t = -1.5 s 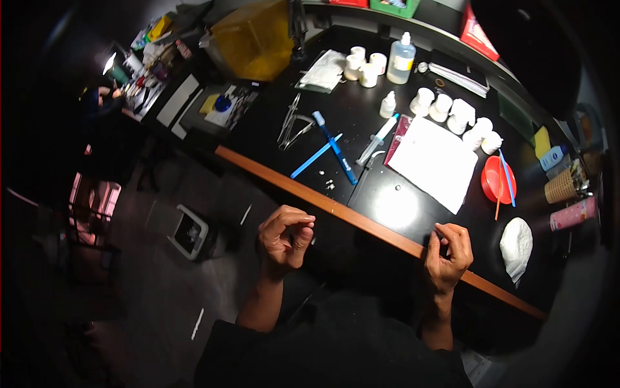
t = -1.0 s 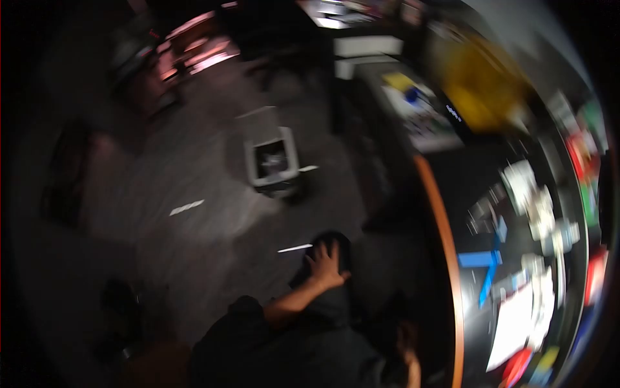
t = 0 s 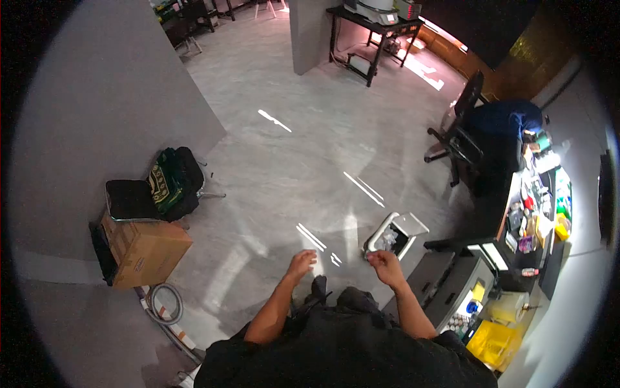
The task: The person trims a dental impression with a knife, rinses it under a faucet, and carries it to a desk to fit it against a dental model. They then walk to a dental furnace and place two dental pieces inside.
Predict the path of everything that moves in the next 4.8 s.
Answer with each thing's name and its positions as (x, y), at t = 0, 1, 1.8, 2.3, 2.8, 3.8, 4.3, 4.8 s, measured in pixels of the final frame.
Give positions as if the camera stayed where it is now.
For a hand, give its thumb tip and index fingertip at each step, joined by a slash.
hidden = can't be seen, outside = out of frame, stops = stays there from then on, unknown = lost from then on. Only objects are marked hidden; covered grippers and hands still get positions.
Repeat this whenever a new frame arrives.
left hand: (315, 254)/(316, 253) (342, 56)/(355, 61) (364, 64)/(359, 71) (380, 56)/(379, 62) (388, 46)/(389, 52) (415, 45)/(413, 49) (410, 24)/(411, 27) (421, 1)/(418, 0)
right hand: (371, 257)/(371, 257) (346, 48)/(340, 41) (414, 72)/(415, 79) (419, 28)/(418, 30) (428, 17)/(427, 17) (414, 1)/(414, 0) (416, 0)/outside (422, 2)/outside

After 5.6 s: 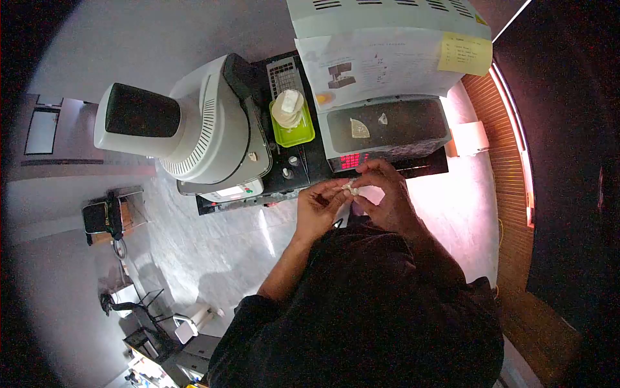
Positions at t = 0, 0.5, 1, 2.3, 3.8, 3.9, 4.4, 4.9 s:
medium white wedge-shaped dental piece: (351, 188) (345, 180) (340, 187) (328, 156) (332, 166) (333, 166) (326, 177) (275, 205)
small white triangular dental piece: (383, 118) (383, 118) (383, 118) (362, 127) (371, 124) stops
left hand: (347, 194)/(348, 182) (339, 186)/(338, 177) (335, 192)/(334, 182) (322, 163)/(319, 154) (326, 173)/(325, 163) (326, 173)/(325, 163) (318, 183)/(317, 173) (267, 211)/(266, 202)
right hand: (358, 196)/(359, 185) (362, 184)/(367, 176) (387, 123)/(393, 122) (367, 131)/(371, 127) (377, 127)/(380, 123) (377, 127)/(380, 124) (379, 127)/(382, 117) (285, 167)/(282, 161)

